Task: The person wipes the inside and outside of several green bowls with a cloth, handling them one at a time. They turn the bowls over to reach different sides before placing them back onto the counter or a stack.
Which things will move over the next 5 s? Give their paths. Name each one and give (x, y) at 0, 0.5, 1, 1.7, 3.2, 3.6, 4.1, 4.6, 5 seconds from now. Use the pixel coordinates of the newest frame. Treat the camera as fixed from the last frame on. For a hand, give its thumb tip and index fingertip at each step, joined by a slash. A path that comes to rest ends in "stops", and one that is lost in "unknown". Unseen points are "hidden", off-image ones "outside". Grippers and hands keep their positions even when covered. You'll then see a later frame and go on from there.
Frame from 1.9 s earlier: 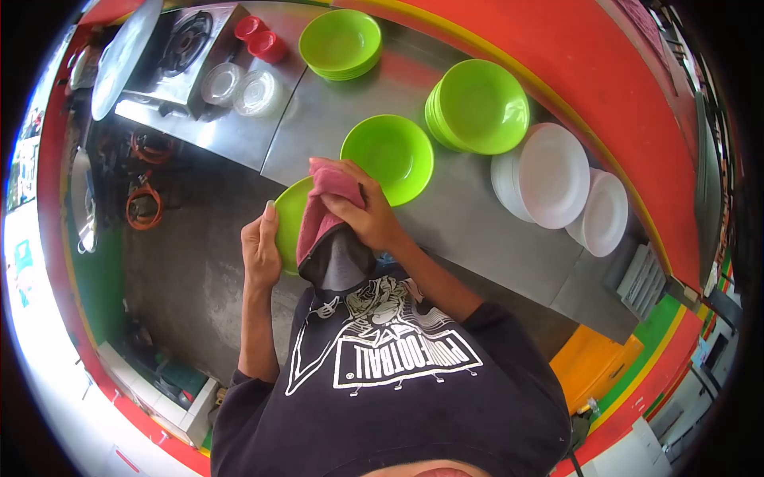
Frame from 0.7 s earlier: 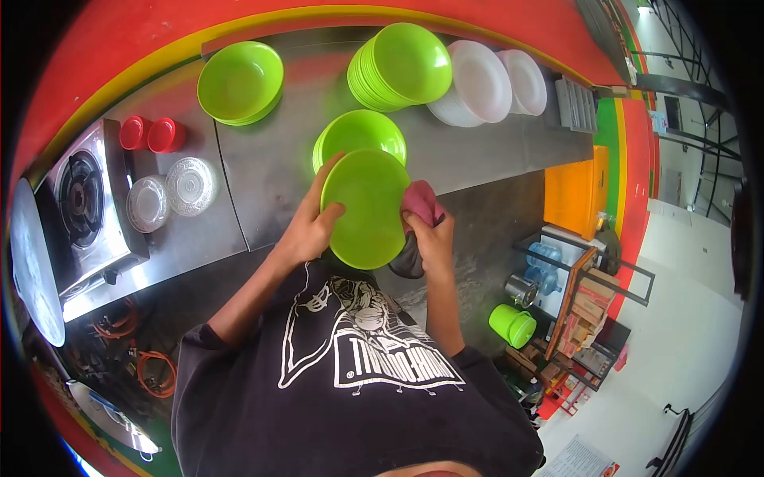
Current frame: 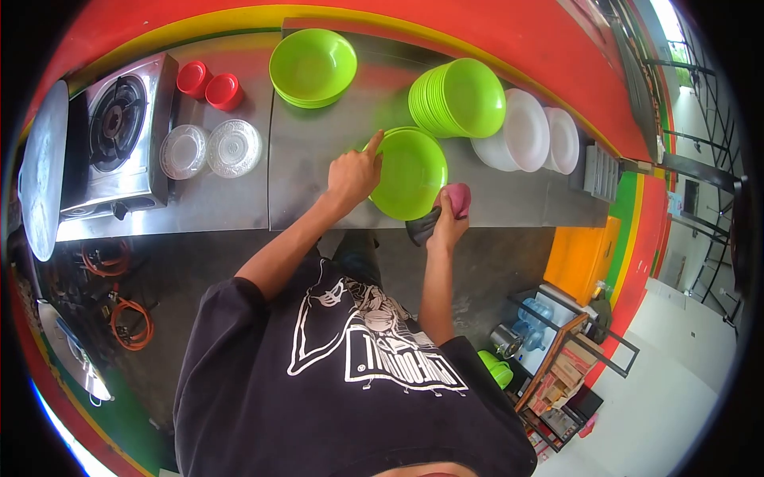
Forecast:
pink and dark grey cloth: (446, 207) (407, 250) (392, 240) (376, 245) (340, 154) (320, 196) (329, 207) (342, 213) (346, 208)
green bowl: (313, 66) (313, 65) (310, 69) (303, 59) (355, 151) (342, 158) (352, 151) (342, 157) (345, 157)
left hand: (380, 157)/(379, 131) (310, 91)/(278, 97) (297, 81)/(273, 70) (262, 56)/(265, 41) (290, 138)/(314, 132) (283, 143)/(309, 129) (301, 144)/(317, 124) (294, 140)/(302, 119) (316, 130)/(314, 115)
right hand: (447, 191)/(451, 191) (422, 238)/(417, 235) (402, 229)/(398, 224) (389, 240)/(386, 219) (315, 196)/(317, 138) (310, 228)/(302, 159) (320, 248)/(310, 182) (332, 237)/(322, 197) (334, 233)/(326, 204)

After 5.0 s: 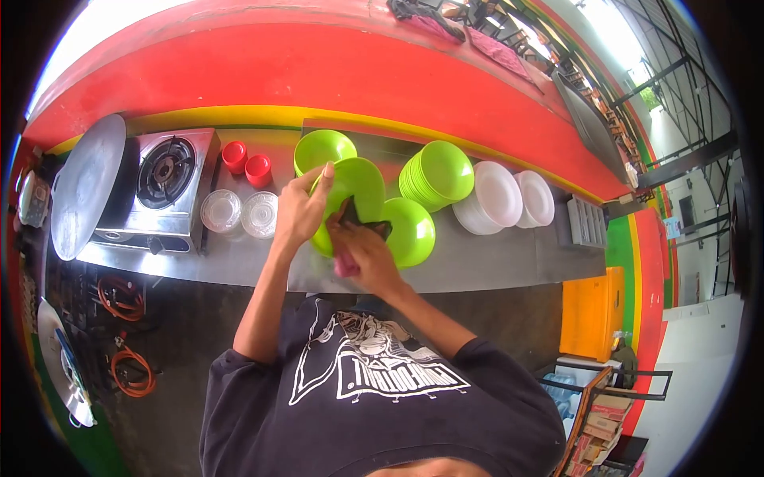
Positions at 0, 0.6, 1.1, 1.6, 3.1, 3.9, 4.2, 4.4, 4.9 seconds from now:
pink and dark grey cloth: (349, 236) (355, 236) (343, 238) (336, 239) (338, 260) (356, 250) (336, 260) (354, 249) (316, 244)
green bowl: (347, 203) (357, 197) (358, 207) (341, 202) (335, 222) (345, 225) (346, 220) (345, 222) (330, 208)
left hand: (330, 170)/(328, 171) (339, 193)/(339, 168) (339, 192)/(345, 184) (320, 195)/(327, 183) (317, 206)/(324, 196) (326, 202)/(332, 200) (322, 198)/(334, 194) (321, 201)/(329, 201) (298, 190)/(314, 186)
right hand: (340, 260)/(335, 228) (346, 257)/(342, 228) (326, 273)/(329, 218) (330, 263)/(323, 230) (330, 283)/(322, 245) (338, 248)/(337, 211) (326, 273)/(320, 231) (332, 245)/(333, 203) (314, 270)/(305, 229)

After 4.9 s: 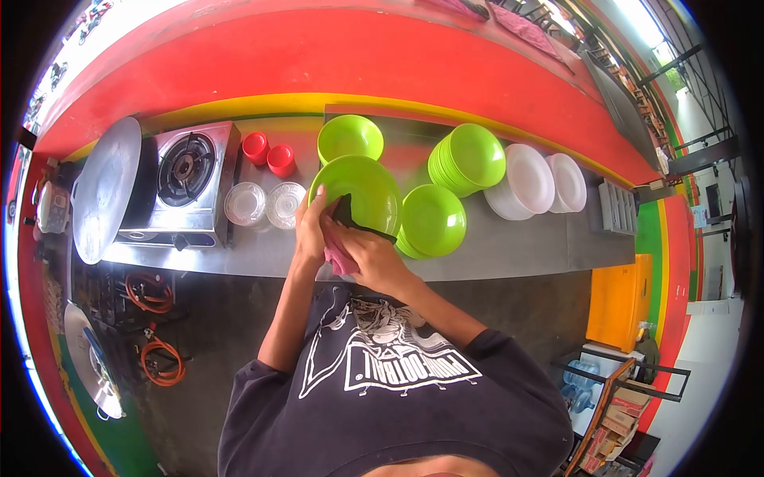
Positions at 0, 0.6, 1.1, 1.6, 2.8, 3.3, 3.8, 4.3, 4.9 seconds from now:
pink and dark grey cloth: (341, 241) (352, 240) (358, 234) (409, 250) (382, 261) (389, 232) (378, 246) (394, 239) (388, 251)
green bowl: (355, 203) (341, 202) (352, 205) (384, 215) (360, 268) (367, 211) (357, 236) (371, 223) (368, 224)
left hand: (320, 186)/(337, 180) (314, 195)/(331, 185) (321, 204)/(338, 198) (336, 205)/(355, 207) (370, 215)/(369, 240) (320, 204)/(342, 209) (346, 204)/(348, 233) (329, 192)/(350, 203) (324, 196)/(346, 202)
right hand: (340, 267)/(329, 226) (355, 257)/(345, 229) (359, 260)/(347, 235) (440, 204)/(428, 200) (370, 228)/(380, 217) (416, 199)/(402, 196) (387, 204)/(379, 198) (418, 194)/(406, 183) (401, 230)/(409, 203)

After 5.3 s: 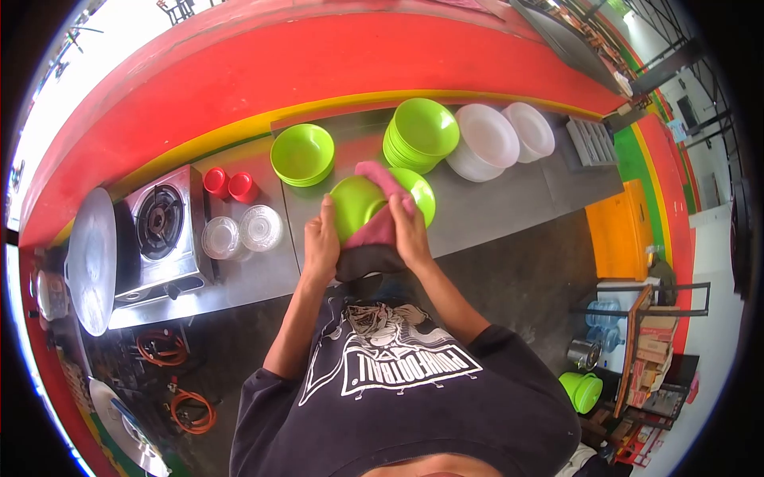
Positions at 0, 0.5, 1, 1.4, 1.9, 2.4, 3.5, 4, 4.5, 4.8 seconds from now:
pink and dark grey cloth: (376, 233) (439, 220) (445, 208) (442, 197) (447, 200) (447, 248) (320, 137) (308, 198) (305, 210) (290, 222)
green bowl: (358, 209) (400, 226) (403, 205) stops
green bowl: (302, 151) (302, 151) (302, 151) (302, 151) (302, 151) (302, 151) (300, 170) (323, 181) (312, 179) (290, 190)
left hand: (327, 199)/(351, 213) (395, 226)/(393, 204) (372, 208)/(381, 181) (372, 207)/(376, 184) (374, 207)/(375, 186) (285, 164)/(257, 168) (277, 165)/(286, 159) (287, 177)/(298, 177) (280, 175)/(292, 169) (254, 188)/(276, 189)
right hand: (388, 194)/(373, 174) (433, 223)/(432, 210) (436, 209)/(441, 200) (434, 197)/(435, 185) (448, 195)/(447, 192) (461, 239)/(459, 235) (306, 165)/(312, 136) (299, 220)/(294, 206) (301, 234)/(297, 227) (301, 255)/(290, 226)

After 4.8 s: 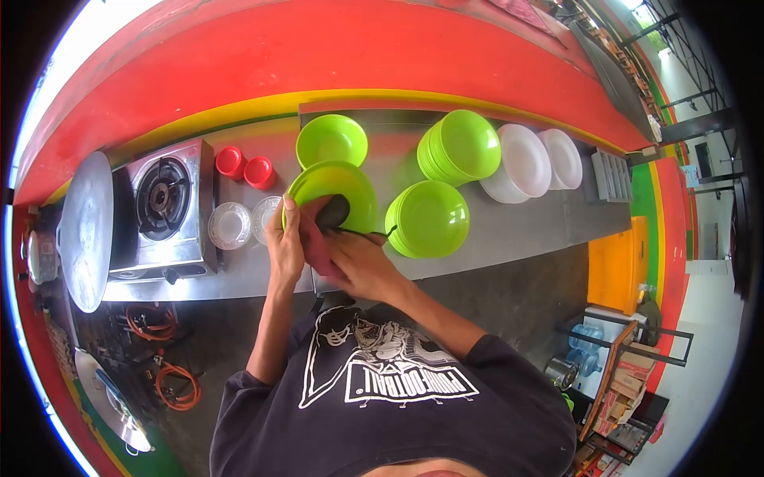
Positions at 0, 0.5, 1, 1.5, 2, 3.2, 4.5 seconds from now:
pink and dark grey cloth: (321, 235) (326, 251) (337, 251) (336, 254) (329, 255) (353, 290) (369, 396)
green bowl: (332, 205) (345, 222) (354, 227) (333, 235) (319, 236) (346, 304) (374, 413)
left hand: (289, 197)/(311, 197) (316, 221)/(330, 205) (324, 213)/(343, 201) (308, 222)/(325, 197) (292, 227)/(310, 213) (328, 287)/(341, 268) (354, 409)/(357, 381)
right hand: (330, 273)/(322, 241) (333, 282)/(325, 260) (351, 283)/(342, 263) (348, 287)/(340, 264) (342, 286)/(332, 264) (352, 293)/(356, 277) (359, 391)/(354, 384)

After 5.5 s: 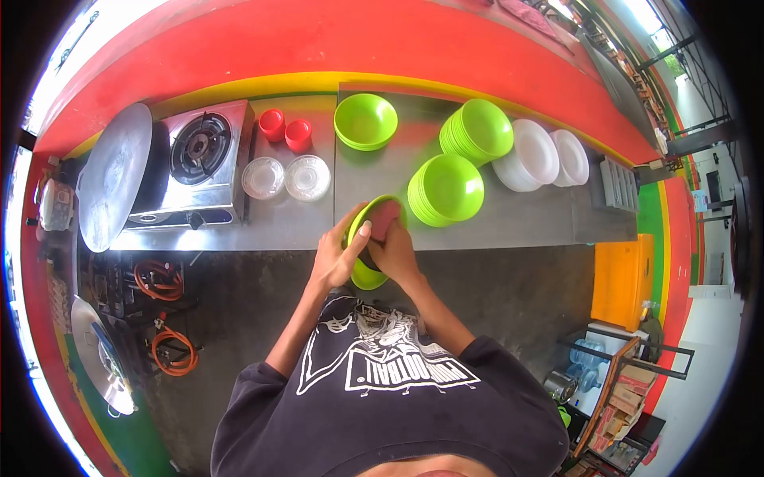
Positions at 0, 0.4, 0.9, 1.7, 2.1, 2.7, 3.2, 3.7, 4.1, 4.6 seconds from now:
pink and dark grey cloth: (380, 229) (397, 253) (480, 193) (514, 233) (497, 215) (472, 233) (479, 234) (474, 261) (462, 242) (464, 215)
green bowl: (375, 241) (399, 216) (463, 225) (469, 230) (474, 239) (459, 267) (447, 262) (463, 293) (427, 258) (443, 251)
left hand: (370, 227)/(362, 201) (394, 206)/(382, 185) (454, 214)/(437, 197) (428, 238)/(438, 222) (454, 247)/(447, 242) (446, 253)/(439, 264) (424, 265)/(432, 267) (440, 266)/(443, 274) (387, 284)/(402, 264) (410, 250)/(423, 249)
right hand: (365, 234)/(375, 216) (378, 254)/(367, 229) (478, 188)/(472, 182) (504, 256)/(503, 226) (497, 183)/(486, 188) (465, 234)/(463, 226) (466, 214)/(459, 212) (473, 270)/(458, 253) (463, 265)/(448, 243) (468, 219)/(455, 210)

